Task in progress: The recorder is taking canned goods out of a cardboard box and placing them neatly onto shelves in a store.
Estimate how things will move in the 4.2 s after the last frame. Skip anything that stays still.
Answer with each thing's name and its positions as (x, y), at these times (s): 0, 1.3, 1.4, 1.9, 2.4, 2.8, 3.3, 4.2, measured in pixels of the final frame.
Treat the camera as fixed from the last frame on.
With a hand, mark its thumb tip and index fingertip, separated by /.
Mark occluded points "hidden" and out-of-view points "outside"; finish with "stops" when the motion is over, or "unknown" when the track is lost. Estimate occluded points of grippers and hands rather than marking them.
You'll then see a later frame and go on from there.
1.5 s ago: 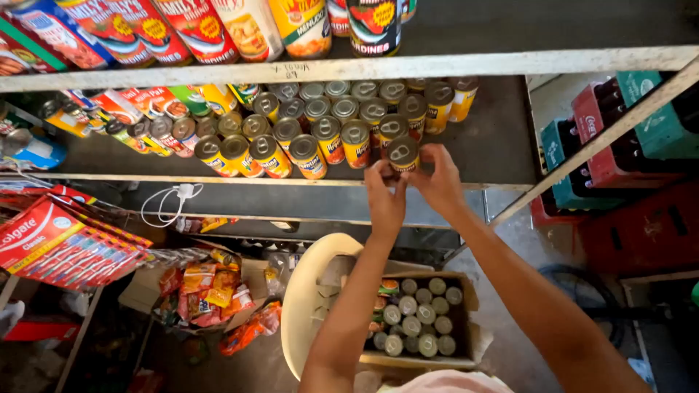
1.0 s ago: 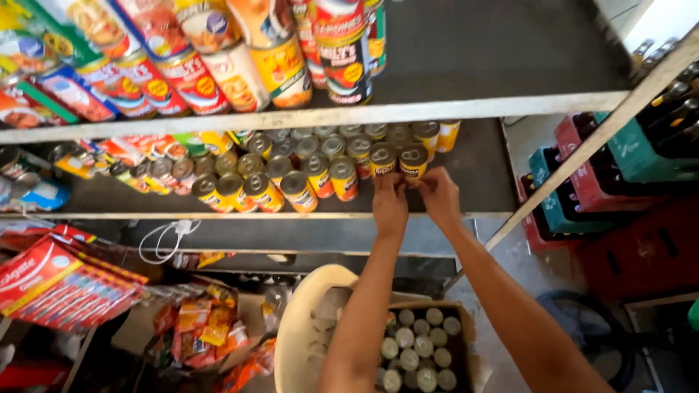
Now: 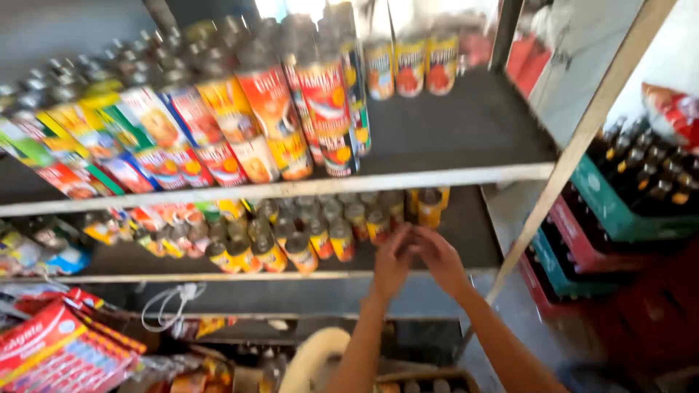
yellow and red Argentina can: (441, 63) (446, 70) (446, 75) (480, 164) (423, 239) (411, 212) (419, 203) hidden
yellow and red Argentina can: (410, 68) (410, 68) (410, 68) (410, 68) (410, 68) (410, 68) (410, 68) (418, 54)
left hand: (411, 247)/(407, 225) (442, 95)/(423, 43) (441, 97)/(431, 53) (479, 201)/(464, 130) (423, 250)/(410, 228) (416, 241)/(408, 223) (437, 225)/(432, 198) (427, 61)/(414, 35)
right hand: (419, 248)/(417, 229) (441, 94)/(450, 52) (448, 94)/(451, 47) (468, 191)/(505, 128) (420, 246)/(432, 220) (421, 229)/(429, 211) (446, 228)/(439, 202) (429, 65)/(415, 30)

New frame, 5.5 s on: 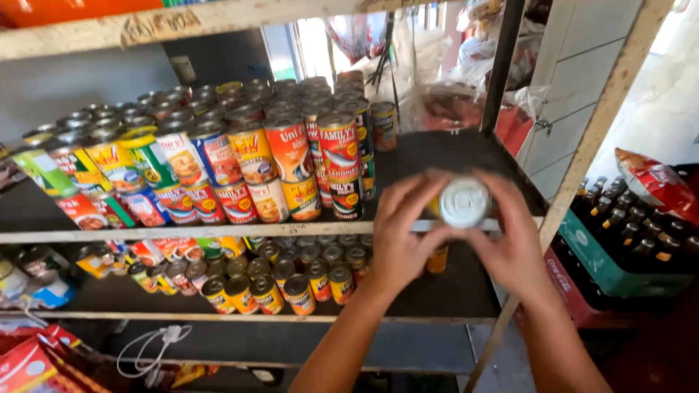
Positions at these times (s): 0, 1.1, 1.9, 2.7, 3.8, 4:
yellow and red Argentina can: (460, 203) (410, 248) hidden (399, 248) stops
orange Argentina can: (383, 126) (383, 126) (383, 126) hidden (387, 94) (417, 114)
left hand: (457, 228)/(441, 179) (412, 266)/(407, 258) (441, 241)/(432, 215) (387, 108)/(376, 88) (385, 110)/(374, 90) (404, 146)/(377, 106)
right hand: (461, 231)/(477, 174) (417, 264)/(419, 257) (447, 246)/(440, 214) (392, 122)/(385, 98) (378, 93)/(398, 65) unknown

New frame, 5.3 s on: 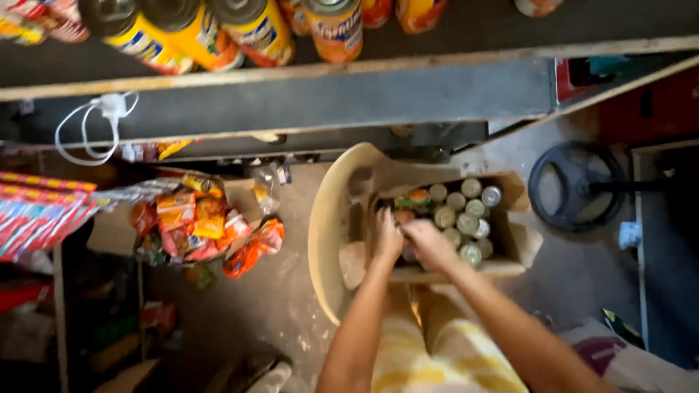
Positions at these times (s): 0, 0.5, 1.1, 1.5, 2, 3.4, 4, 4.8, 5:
green Fresca tuna can: (400, 222) (395, 227) (556, 142) outside outside hidden outside outside outside
left hand: (398, 225)/(389, 204) (399, 233)/(389, 219) (567, 212)/(551, 166) unknown
right hand: (411, 243)/(403, 227) (409, 246)/(402, 223) (570, 219)/(591, 152) unknown

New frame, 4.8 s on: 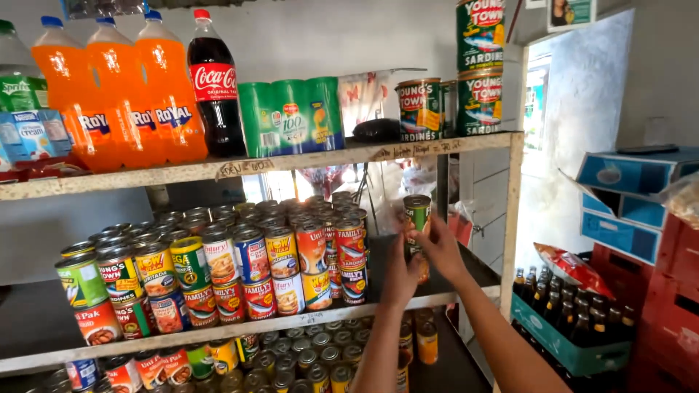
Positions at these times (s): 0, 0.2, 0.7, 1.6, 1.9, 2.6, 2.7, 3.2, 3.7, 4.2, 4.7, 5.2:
green Fresca tuna can: (421, 269) (420, 266) (418, 259) (395, 240) (384, 241) (391, 233) stops
green Fresca tuna can: (417, 216) (415, 216) (413, 211) (390, 206) (384, 208) (390, 195) stops
green Fresca tuna can: hidden hidden hidden hidden hidden hidden hidden hidden outside outside (459, 245) (432, 230)
left hand: (420, 256)/(403, 227) (420, 255)/(401, 222) (416, 252)/(397, 228) (396, 250)/(388, 237) (400, 248)/(397, 243) (431, 306)/(423, 282) (432, 356)/(425, 332) outside outside outside (452, 266)/(435, 227) (433, 241)/(425, 226)
right hand: (412, 234)/(418, 218) (409, 240)/(423, 217) (409, 238)/(416, 222) (406, 256)/(410, 251) (410, 259)/(402, 253) (436, 311)/(434, 290) (437, 363)/(432, 337) outside outside outside (452, 268)/(465, 236) (435, 238)/(438, 223)

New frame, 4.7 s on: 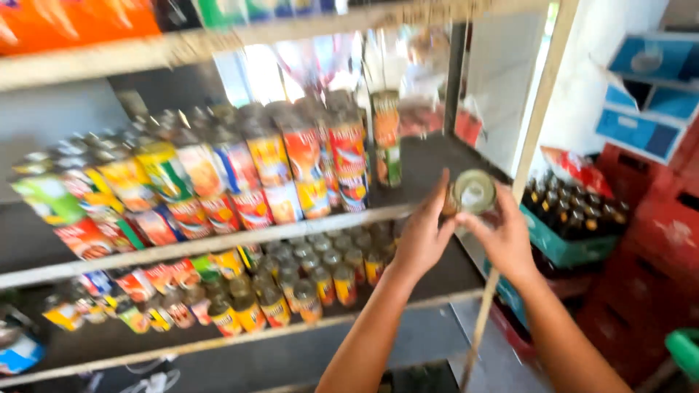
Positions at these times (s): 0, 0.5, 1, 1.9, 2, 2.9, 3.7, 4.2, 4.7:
green Fresca tuna can: (470, 193) (437, 170) (437, 169) hidden hidden hidden (457, 176) (453, 179) (446, 172)
green Fresca tuna can: hidden hidden hidden hidden hidden outside (463, 103) (452, 118) (447, 114)
left hand: (460, 220)/(444, 175) (437, 185)/(429, 167) (431, 187)/(422, 170) outside/(406, 383) outside outside (458, 135)/(437, 105) (453, 160)/(432, 129) (438, 169)/(429, 149)
right hand: (459, 220)/(478, 183) (440, 182)/(444, 163) (451, 179)/(449, 161) outside/(411, 385) outside outside (453, 127)/(456, 109) (445, 150)/(449, 135) (434, 159)/(448, 136)

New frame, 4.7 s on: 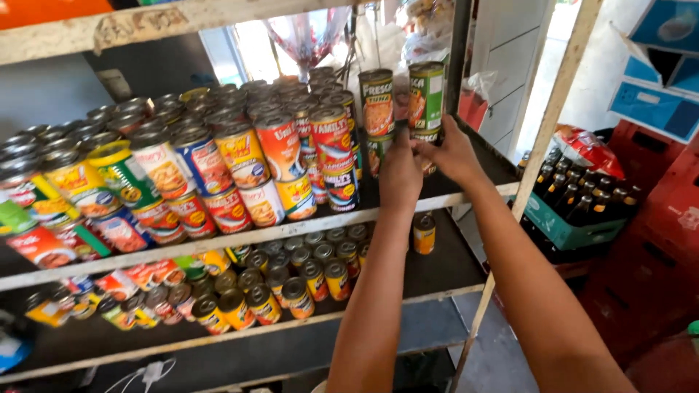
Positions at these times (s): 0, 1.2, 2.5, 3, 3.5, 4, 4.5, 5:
green Fresca tuna can: (378, 154) (372, 150) (384, 114) stops
green Fresca tuna can: (377, 103) (368, 111) (377, 71) stops
green Fresca tuna can: (426, 156) (404, 149) (403, 107) stops
green Fresca tuna can: (426, 97) (405, 104) (405, 67) stops
green Fresca tuna can: hidden hidden hidden hidden (441, 389) (447, 377) (479, 238) (413, 143)
left hand: (420, 152)/(411, 131) (400, 157)/(395, 146) (415, 145)/(412, 113) (436, 320)/(434, 302) outside/(434, 378) outside/(440, 361) (480, 263)/(460, 218) (427, 158)/(408, 141)
right hand: (415, 142)/(431, 117) (393, 145)/(391, 131) (417, 138)/(413, 120) (444, 328)/(441, 310) outside/(440, 373) (447, 385)/(447, 355) (476, 264)/(482, 232) (417, 157)/(421, 138)

